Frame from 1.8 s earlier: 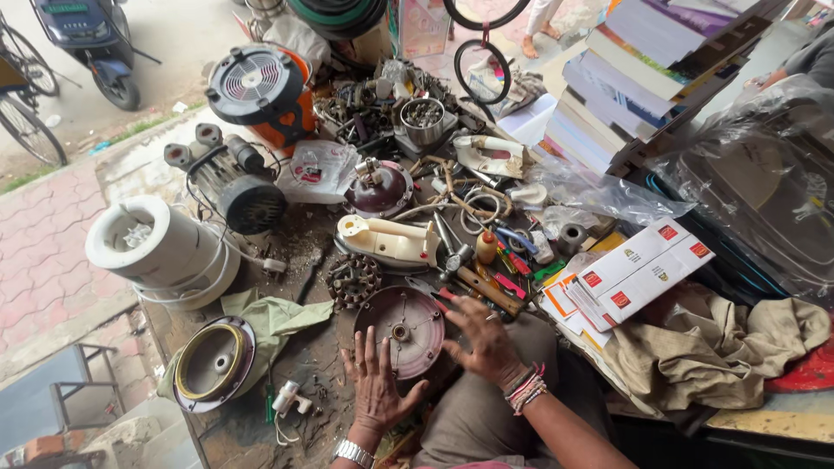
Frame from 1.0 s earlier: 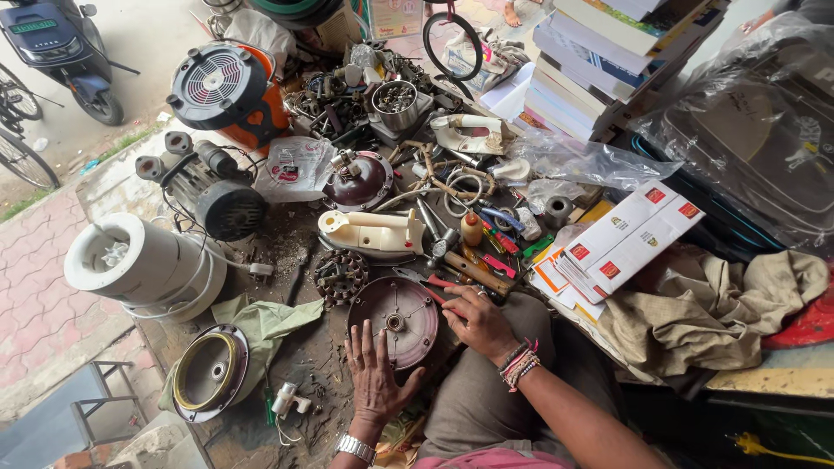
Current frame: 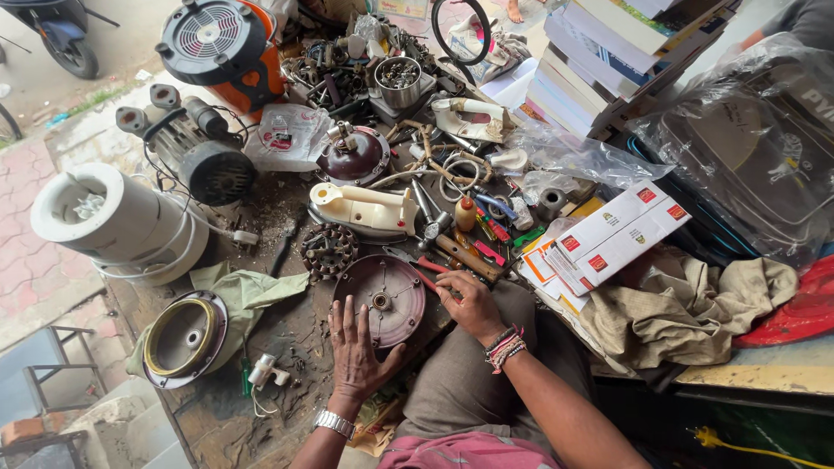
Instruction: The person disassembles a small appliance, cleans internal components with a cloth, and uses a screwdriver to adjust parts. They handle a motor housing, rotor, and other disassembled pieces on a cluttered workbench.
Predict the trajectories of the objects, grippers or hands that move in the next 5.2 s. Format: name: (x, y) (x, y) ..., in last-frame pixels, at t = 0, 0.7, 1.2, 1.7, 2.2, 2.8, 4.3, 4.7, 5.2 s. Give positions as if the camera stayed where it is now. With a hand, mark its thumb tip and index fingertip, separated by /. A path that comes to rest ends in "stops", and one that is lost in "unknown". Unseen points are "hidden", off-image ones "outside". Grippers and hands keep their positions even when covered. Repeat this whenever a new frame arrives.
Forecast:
red-handled pliers: (421, 267) (421, 267) (421, 267) (421, 267) (421, 267) (421, 267) (437, 272) (450, 232) (441, 217)
right hand: (438, 290)/(439, 284) (436, 289)/(437, 283) (434, 288)/(435, 282) (433, 286)/(435, 282) (438, 288)/(439, 284) (435, 287)/(436, 283) (447, 300)/(458, 292) (463, 257)/(473, 250) (449, 251)/(458, 237)

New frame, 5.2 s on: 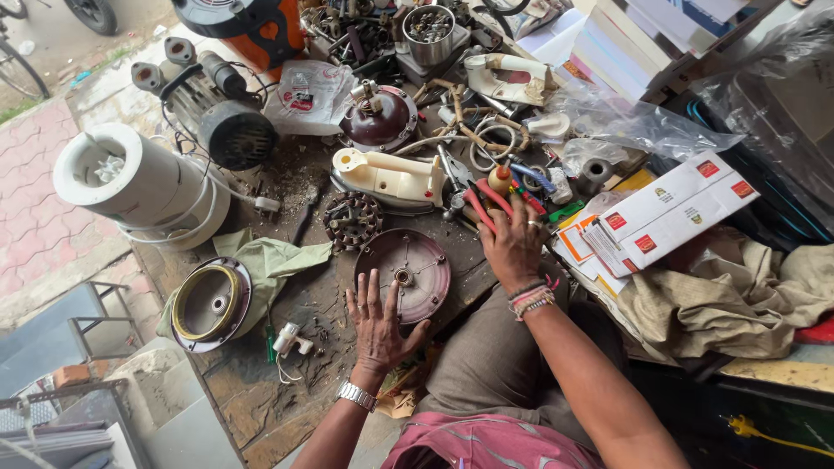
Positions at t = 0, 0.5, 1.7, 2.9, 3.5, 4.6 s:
small oil bottle with red nozzle: (499, 181) (499, 181) (504, 184) (461, 243) stops
left hand: (428, 322)/(393, 277) (412, 308)/(372, 271) (419, 303)/(386, 265) (419, 294)/(398, 268) (428, 295)/(401, 265) (427, 292)/(407, 265)
right hand: (482, 228)/(492, 213) (470, 292)/(469, 281) (495, 188)/(515, 173) (482, 288)/(485, 270) stops

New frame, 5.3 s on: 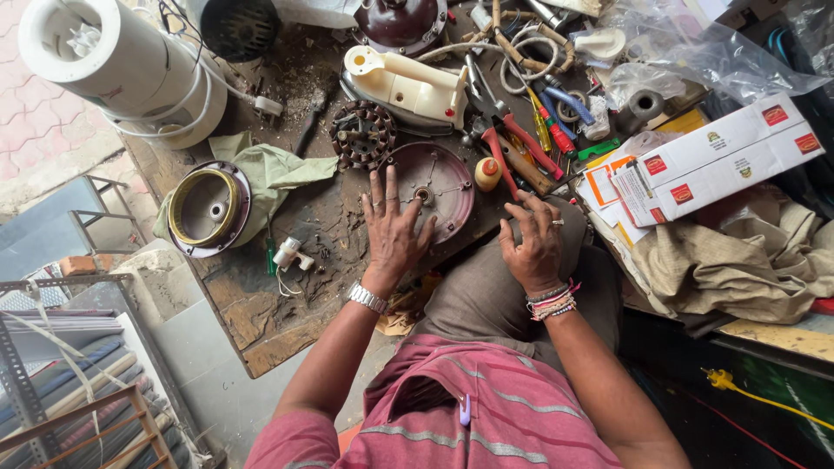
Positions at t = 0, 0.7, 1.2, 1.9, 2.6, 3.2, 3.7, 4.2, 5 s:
small oil bottle with red nozzle: (486, 173) (486, 173) (486, 173) (493, 178) (469, 196) (465, 194) stops
right hand: (504, 222)/(509, 204) (504, 221)/(509, 203) (495, 217)/(506, 192) (485, 192)/(504, 165) (464, 208)/(482, 178) (458, 206)/(474, 176) stops

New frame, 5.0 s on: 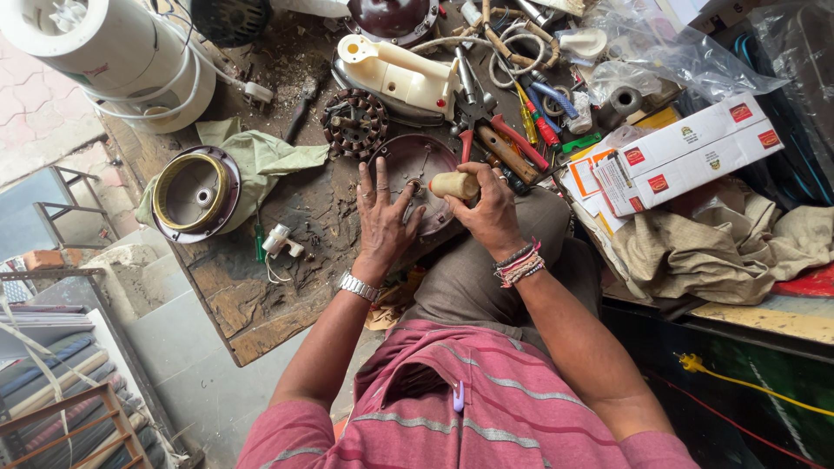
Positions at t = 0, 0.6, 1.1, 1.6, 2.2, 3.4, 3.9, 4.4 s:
small oil bottle with red nozzle: (453, 185) (451, 186) (450, 182) (496, 165) (523, 96) (515, 98) stops
right hand: (445, 199)/(462, 168) (443, 199)/(459, 168) (444, 198)/(460, 168) (498, 175)/(514, 159) (509, 109)/(537, 73) (443, 232)/(451, 203) stops

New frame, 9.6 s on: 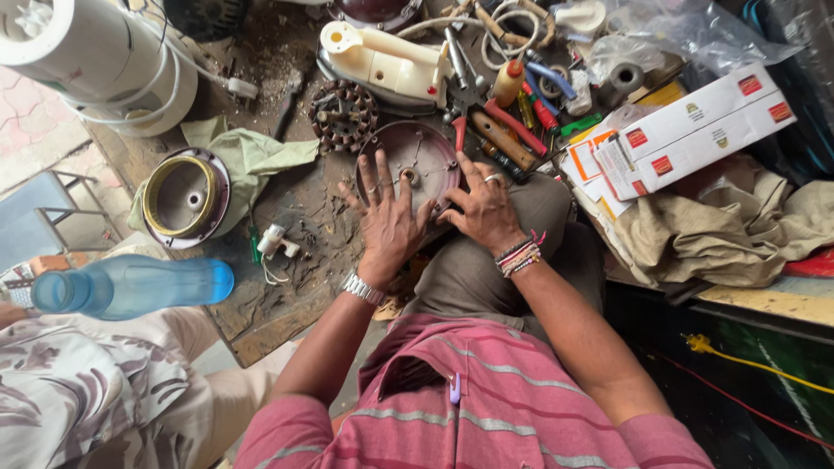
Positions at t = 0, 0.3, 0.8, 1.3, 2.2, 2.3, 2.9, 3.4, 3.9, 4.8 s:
right hand: (441, 219)/(449, 197) (440, 220)/(449, 199) (441, 218)/(448, 196) (441, 218)/(447, 196) (441, 219)/(448, 198) (441, 219)/(449, 198) (442, 218)/(449, 197) (442, 221)/(450, 200) (442, 222)/(450, 199) (497, 125)/(516, 105)

